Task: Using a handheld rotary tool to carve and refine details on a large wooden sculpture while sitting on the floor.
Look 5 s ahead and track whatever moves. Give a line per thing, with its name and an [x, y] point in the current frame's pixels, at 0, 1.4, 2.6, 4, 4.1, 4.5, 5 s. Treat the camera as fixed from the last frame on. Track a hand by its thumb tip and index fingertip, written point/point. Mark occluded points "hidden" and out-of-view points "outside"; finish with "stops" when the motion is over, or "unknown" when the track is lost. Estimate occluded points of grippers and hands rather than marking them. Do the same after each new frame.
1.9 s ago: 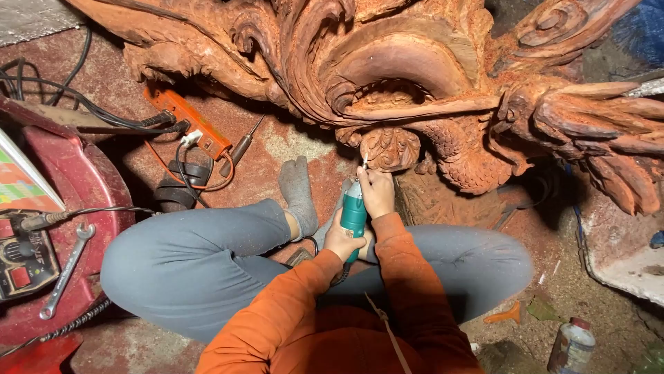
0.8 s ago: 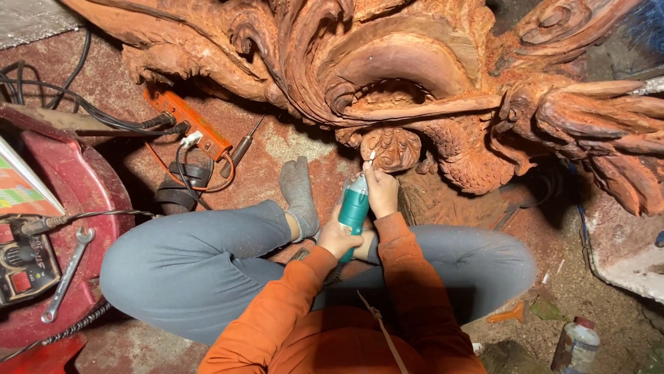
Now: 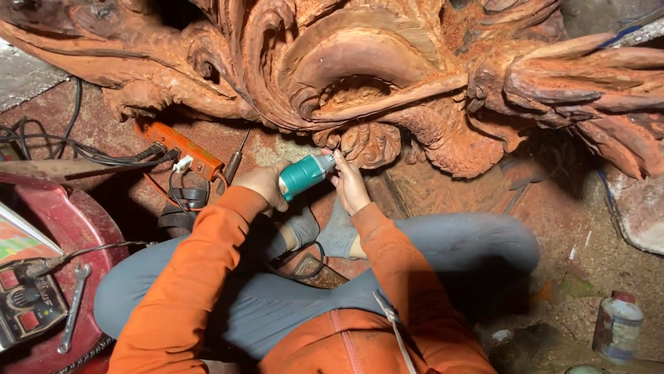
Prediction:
teal rotary tool: [301, 175] [297, 167] [330, 194] [371, 218] stops
left hand: [285, 215]/[291, 172] [273, 194]/[285, 158] [337, 225]/[322, 194] [387, 243]/[357, 196] stops
right hand: [333, 148]/[323, 149] [335, 149]/[327, 149] [334, 145]/[328, 160] [373, 167]/[376, 190] stops

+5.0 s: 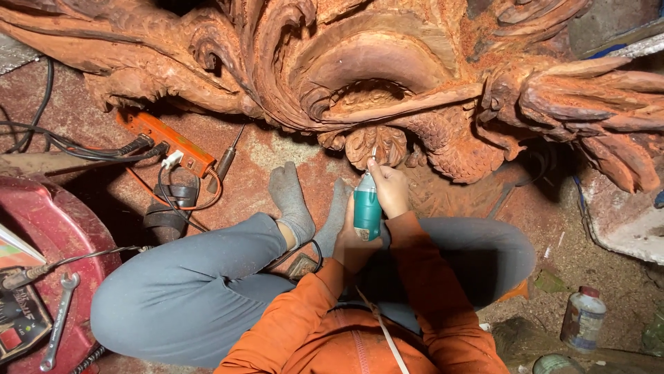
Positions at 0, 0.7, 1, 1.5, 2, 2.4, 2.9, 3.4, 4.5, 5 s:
teal rotary tool: [367, 212] [370, 212] [368, 213] [364, 219] [368, 217] [363, 216] [366, 216] [327, 200] [347, 214] [354, 214]
left hand: [385, 237]/[357, 191] [389, 230]/[359, 189] [387, 229]/[356, 191] [384, 246]/[351, 200] [381, 244]/[358, 195] [382, 240]/[352, 192] [378, 248]/[357, 194] [316, 237]/[324, 180] [359, 240]/[335, 195] [372, 233]/[340, 195]
right hand: [369, 162]/[370, 184] [370, 164]/[368, 181] [367, 164]/[368, 182] [363, 169]/[364, 186] [375, 169]/[372, 176] [367, 166]/[366, 180] [376, 168]/[377, 171] [356, 168]/[348, 164] [356, 167]/[354, 182] [358, 166]/[358, 183]

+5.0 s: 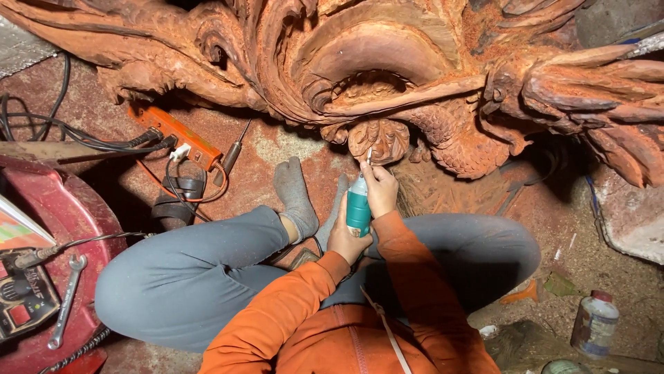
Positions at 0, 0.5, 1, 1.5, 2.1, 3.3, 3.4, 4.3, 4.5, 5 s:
teal rotary tool: [358, 211] [358, 213] [359, 211] [357, 212] [357, 214] [335, 208] [335, 208] [344, 215] [347, 214] [352, 212]
left hand: [376, 230]/[345, 192] [378, 231]/[345, 194] [372, 234]/[346, 189] [371, 236]/[345, 190] [371, 237]/[343, 192] [338, 238]/[327, 189] [336, 239]/[326, 190] [351, 241]/[333, 197] [355, 240]/[336, 196] [360, 240]/[337, 195]
right hand: [363, 163]/[363, 180] [358, 166]/[361, 181] [363, 163]/[355, 175] [358, 164]/[351, 178] [356, 167]/[351, 181] [354, 166]/[348, 177] [353, 165]/[347, 177] [354, 173]/[352, 185] [351, 169]/[348, 182] [355, 164]/[351, 181]

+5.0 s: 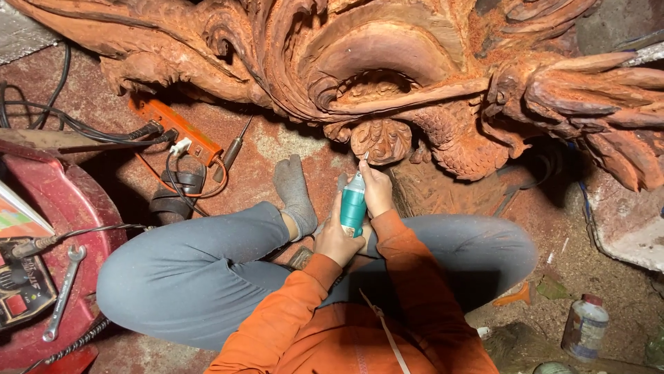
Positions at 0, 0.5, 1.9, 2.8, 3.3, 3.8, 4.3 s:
teal rotary tool: [353, 210] [355, 212] [363, 222] [353, 211] [354, 210] [335, 196] [347, 209]
left hand: [360, 237]/[338, 192] [366, 240]/[341, 195] [375, 247]/[350, 203] [368, 234]/[346, 193] [361, 237]/[346, 192] [330, 226]/[330, 180] [353, 238]/[342, 194]
right hand: [357, 162]/[352, 179] [357, 165]/[352, 181] [363, 172]/[357, 188] [365, 165]/[363, 177] [372, 168]/[365, 178] [362, 163]/[356, 174] [366, 170]/[363, 180]

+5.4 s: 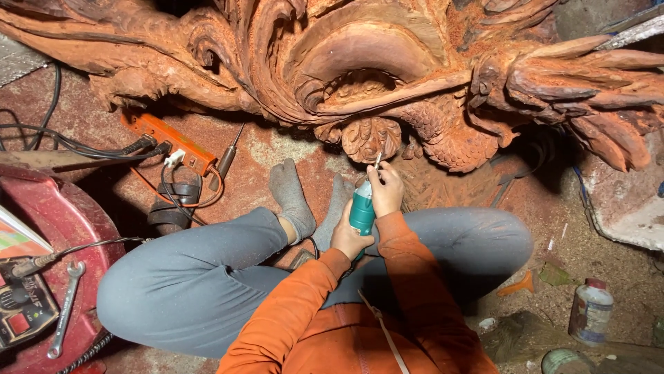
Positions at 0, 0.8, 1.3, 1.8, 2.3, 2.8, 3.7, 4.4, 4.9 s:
left hand: [376, 238]/[356, 197] [370, 241]/[350, 201] [369, 239]/[346, 201] [366, 239]/[342, 201] [364, 238]/[341, 198] [364, 237]/[342, 200] [372, 238]/[354, 198] [373, 241]/[352, 201] [370, 241]/[348, 201]
right hand: [369, 169]/[373, 178] [361, 172]/[366, 181] [356, 171]/[361, 180] [352, 168]/[357, 181] [357, 166]/[355, 175] [356, 165]/[355, 175] [372, 166]/[371, 175] [368, 170]/[369, 178] [361, 170]/[363, 181]

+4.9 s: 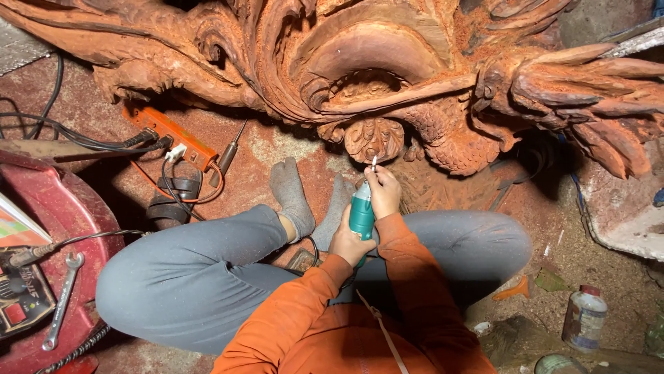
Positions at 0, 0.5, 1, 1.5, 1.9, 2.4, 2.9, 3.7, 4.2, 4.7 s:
teal rotary tool: [361, 217] [354, 213] [356, 210] [355, 205] [359, 205] [368, 208] [378, 204] [378, 206] [375, 208] [373, 212]
left hand: [372, 242]/[352, 201] [371, 233]/[345, 199] [369, 230]/[346, 194] [368, 230]/[347, 189] [373, 229]/[350, 189] [383, 231]/[360, 191] [400, 219]/[364, 171] [398, 220]/[365, 170] [394, 224]/[365, 172] [391, 229]/[364, 176]
right hand: [365, 171]/[367, 181] [356, 167]/[362, 183] [364, 165]/[365, 174] [367, 160]/[366, 168] [366, 155]/[369, 173] [371, 156]/[372, 176] [373, 149]/[374, 169] [374, 149]/[372, 169] [377, 153]/[372, 170] [377, 157]/[371, 174]

